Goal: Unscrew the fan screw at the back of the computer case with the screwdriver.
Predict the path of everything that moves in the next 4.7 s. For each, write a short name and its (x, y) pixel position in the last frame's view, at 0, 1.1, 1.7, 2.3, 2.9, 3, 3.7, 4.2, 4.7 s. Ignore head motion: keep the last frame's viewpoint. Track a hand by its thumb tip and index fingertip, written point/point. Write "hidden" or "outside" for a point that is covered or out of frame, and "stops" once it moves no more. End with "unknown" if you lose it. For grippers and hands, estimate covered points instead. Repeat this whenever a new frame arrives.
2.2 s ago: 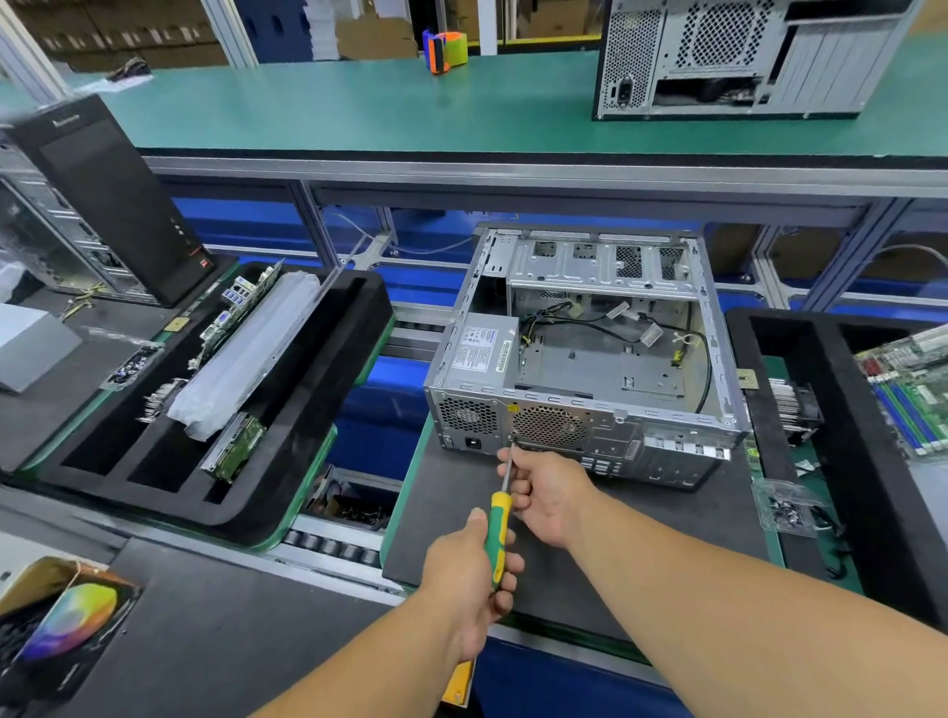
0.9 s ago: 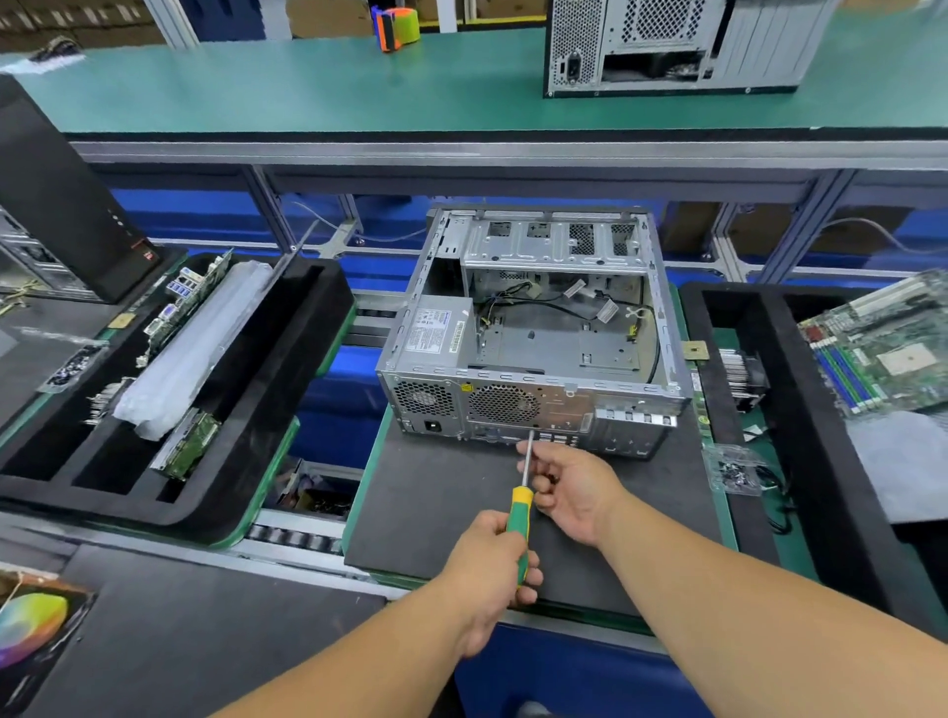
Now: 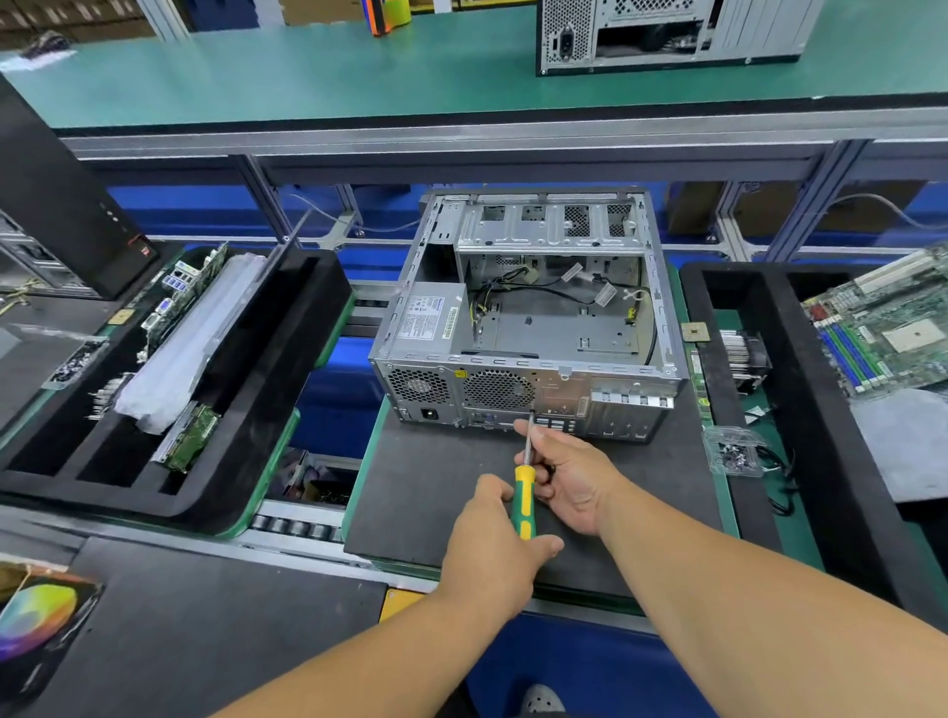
left hand: (560, 535)/(515, 496) (498, 498)/(519, 513) (518, 502)/(534, 523) (537, 496)/(548, 525) (536, 496)/(528, 520) (528, 502)/(511, 522) (518, 491)/(535, 520) (512, 487)/(515, 522) (513, 485)/(506, 517)
right hand: (529, 431)/(513, 430) (525, 423)/(510, 448) (545, 403)/(538, 432) (507, 344)/(547, 348) stops

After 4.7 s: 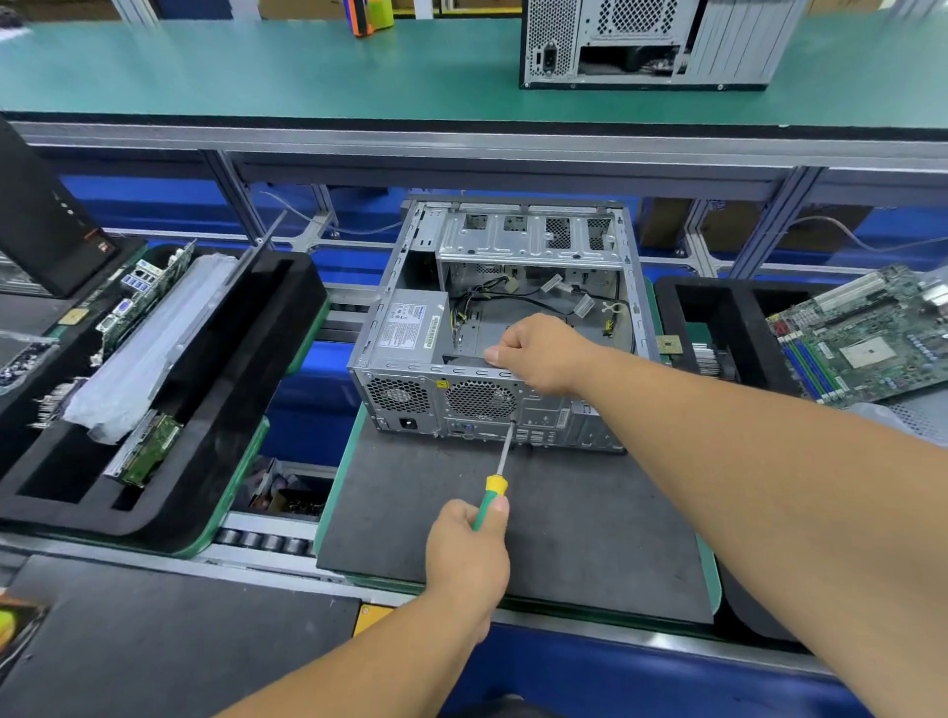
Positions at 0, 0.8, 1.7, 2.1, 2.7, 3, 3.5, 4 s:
green and yellow screwdriver: (495, 490) (511, 494) (499, 491) (514, 494) (507, 490) stops
left hand: (492, 498)/(486, 531) (504, 492)/(538, 527) (507, 500)/(495, 532) (509, 495)/(535, 527) (503, 486)/(525, 522) (498, 497)/(526, 527) (494, 495)/(507, 531) (517, 509)/(512, 532)

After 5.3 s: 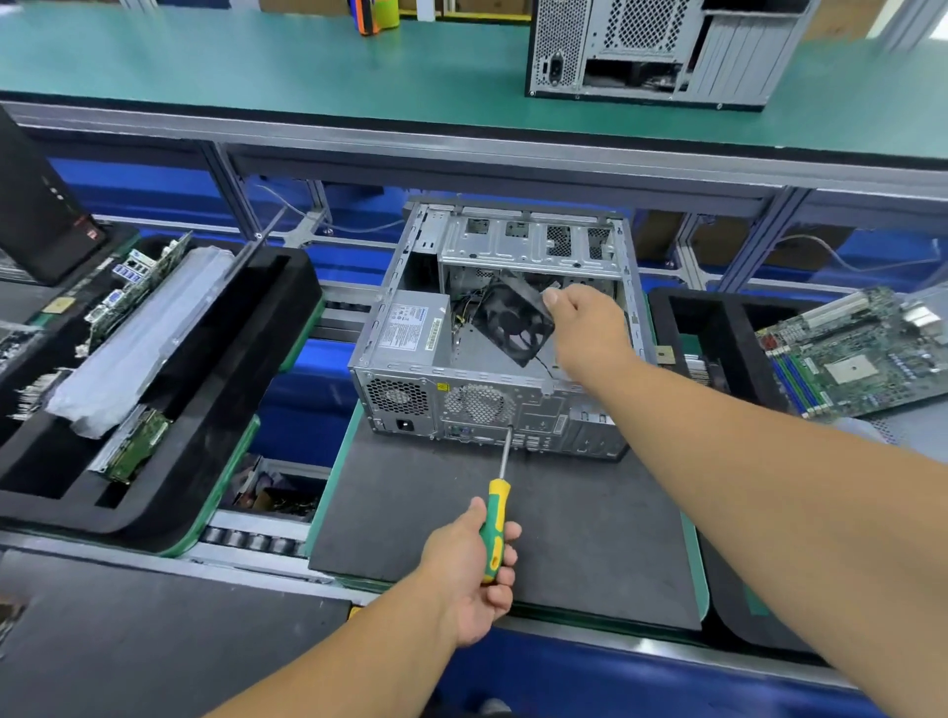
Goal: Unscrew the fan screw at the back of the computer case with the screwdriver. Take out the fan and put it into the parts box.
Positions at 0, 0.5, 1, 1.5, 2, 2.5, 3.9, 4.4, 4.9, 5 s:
green and yellow screwdriver: (498, 497) (497, 500) (509, 501) (508, 500) (499, 497) (488, 507) (555, 515) (550, 510) (538, 509) (540, 509)
black case fan: (512, 318) (769, 308) (789, 474) (660, 494) (654, 505) stops
left hand: (475, 504)/(520, 539) (485, 503)/(518, 537) (501, 496)/(532, 531) (502, 495)/(531, 529) (513, 511)/(512, 525) (495, 521)/(487, 532) (557, 538)/(542, 548) (553, 532)/(538, 544) (541, 529)/(525, 542) (544, 531)/(527, 541)
right hand: (553, 289)/(571, 323) (824, 336)/(826, 357) (830, 511)/(831, 519) (703, 504)/(703, 525) (569, 472)/(555, 471) (518, 439)/(491, 440) (722, 496)/(715, 487) (717, 486)/(720, 472) (756, 460)/(743, 461) (756, 471)/(743, 466)

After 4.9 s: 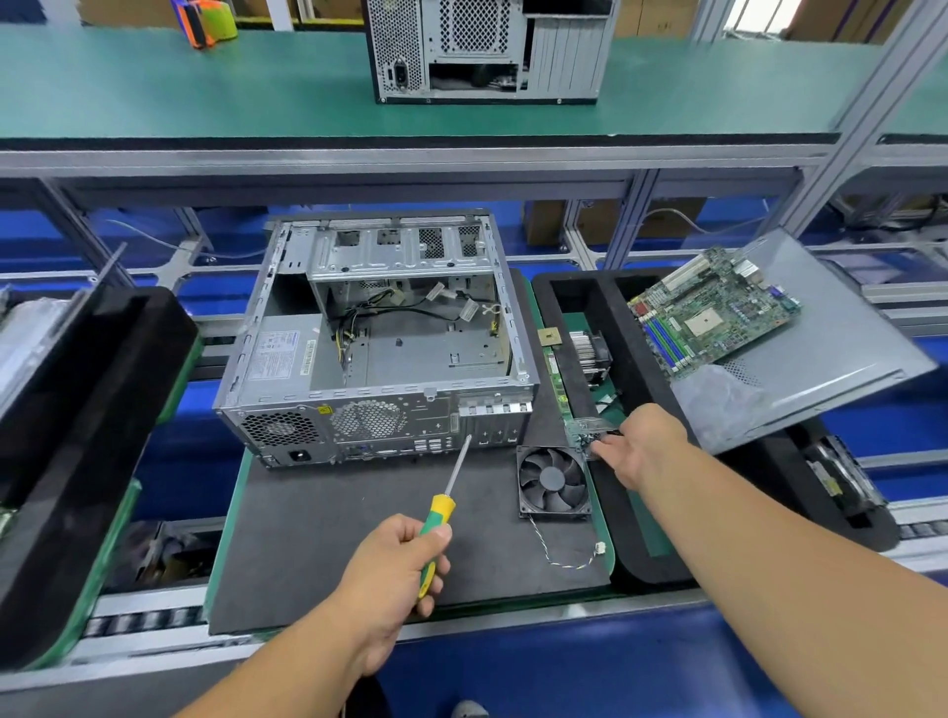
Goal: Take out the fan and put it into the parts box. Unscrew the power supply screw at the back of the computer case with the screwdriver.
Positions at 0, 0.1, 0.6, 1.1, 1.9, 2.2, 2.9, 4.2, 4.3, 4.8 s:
green and yellow screwdriver: (440, 511) (441, 511) (488, 499) (518, 507) (485, 489) (444, 468) (280, 498) (295, 489) (283, 492) (281, 488)
black case fan: (552, 480) (552, 480) (544, 483) (644, 419) (653, 495) (646, 488) hidden hidden hidden hidden
left hand: (445, 530)/(432, 546) (448, 531)/(433, 546) (503, 532)/(487, 533) (530, 542)/(510, 541) (498, 520)/(480, 525) (453, 485)/(440, 503) (286, 526)/(282, 538) (289, 500)/(303, 523) (279, 497)/(308, 515) (282, 492)/(304, 510)
right hand: (633, 418)/(626, 421) (634, 428)/(625, 425) (563, 485)/(584, 493) (674, 431)/(691, 440) (661, 504)/(681, 512) (670, 464)/(665, 455) (312, 434)/(280, 386) (308, 415)/(296, 390) (307, 415)/(295, 389) (297, 430)/(266, 449)

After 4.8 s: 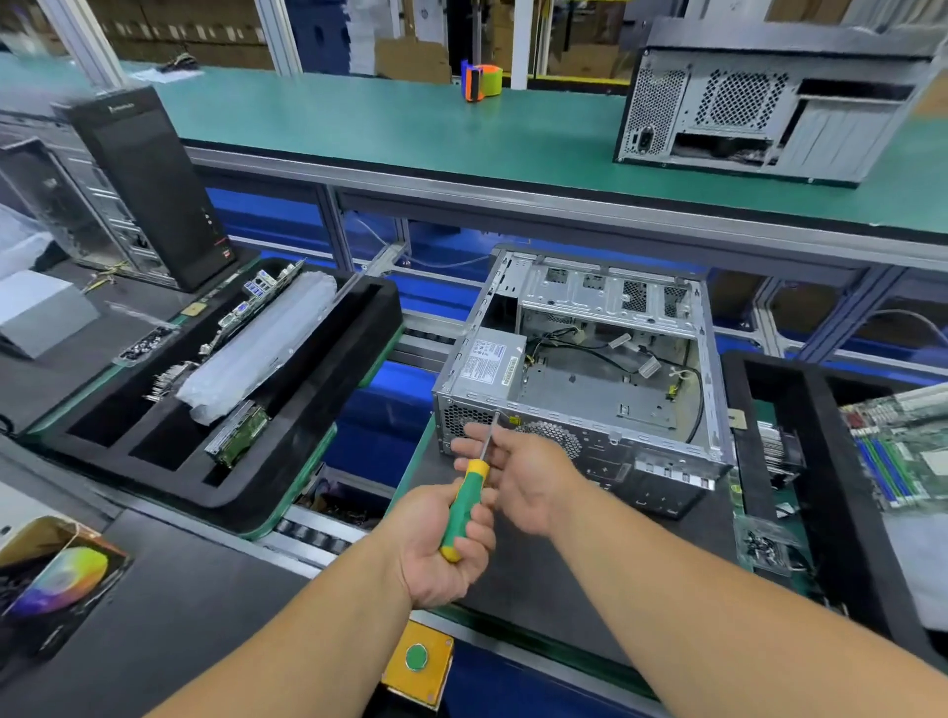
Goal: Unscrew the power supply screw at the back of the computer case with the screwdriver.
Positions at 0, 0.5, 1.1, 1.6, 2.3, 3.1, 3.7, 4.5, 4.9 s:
green and yellow screwdriver: (476, 477) (473, 477) (480, 478) (473, 477) (473, 482) (477, 479) (471, 478) (440, 487) (423, 469)
left hand: (471, 480)/(494, 503) (486, 500)/(473, 505) (460, 481)/(504, 514) (473, 484)/(474, 503) (468, 487)/(491, 505) (483, 477)/(487, 508) (477, 480)/(474, 509) (441, 502)/(433, 528) (424, 482)/(425, 502)
right hand: (491, 432)/(463, 439) (470, 424)/(476, 439) (486, 425)/(479, 430) (486, 423)/(474, 432) (479, 427)/(468, 439) (483, 426)/(472, 435) (490, 424)/(469, 420) (487, 424)/(482, 427) (461, 429)/(439, 428)

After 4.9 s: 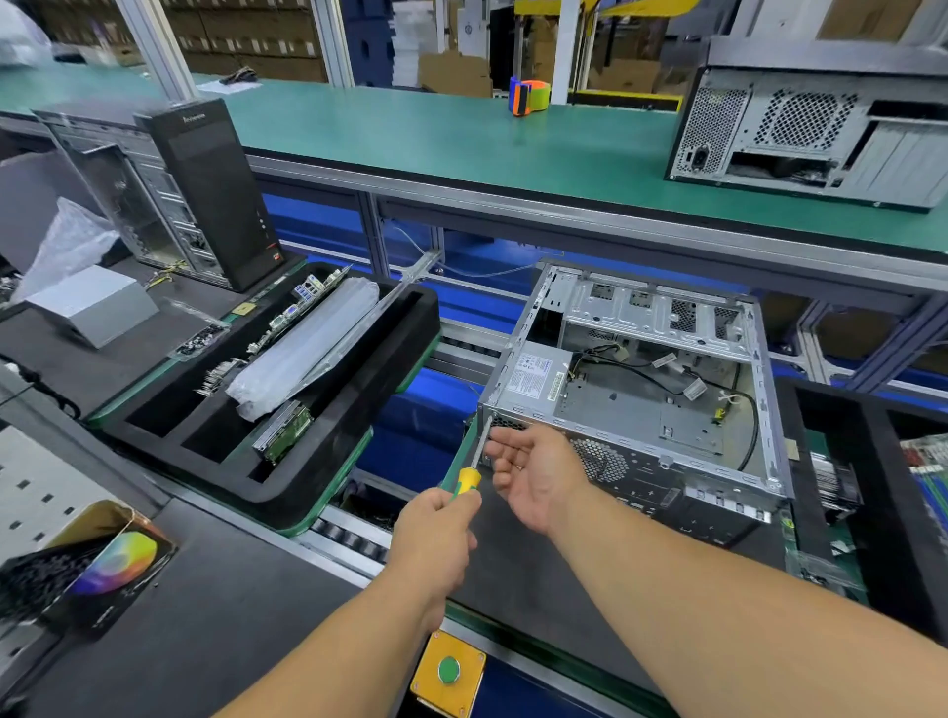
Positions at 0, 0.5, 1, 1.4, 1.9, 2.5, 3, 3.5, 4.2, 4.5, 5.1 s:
left hand: (469, 494)/(469, 514) (466, 499)/(462, 507) (462, 476)/(478, 498) (481, 499)/(448, 500) (473, 502)/(444, 497) (473, 496)/(471, 505) (458, 476)/(491, 516) (456, 478)/(483, 516) (449, 478)/(486, 517) (463, 488)/(459, 508) (446, 479)/(468, 512)
right hand: (506, 442)/(484, 441) (482, 434)/(474, 440) (487, 435)/(468, 433) (480, 428)/(469, 434) (471, 424)/(470, 435) (472, 426)/(469, 438) (482, 428)/(471, 435) (483, 428)/(469, 435) (484, 430)/(472, 436) (477, 423)/(471, 433) (485, 428)/(468, 434)

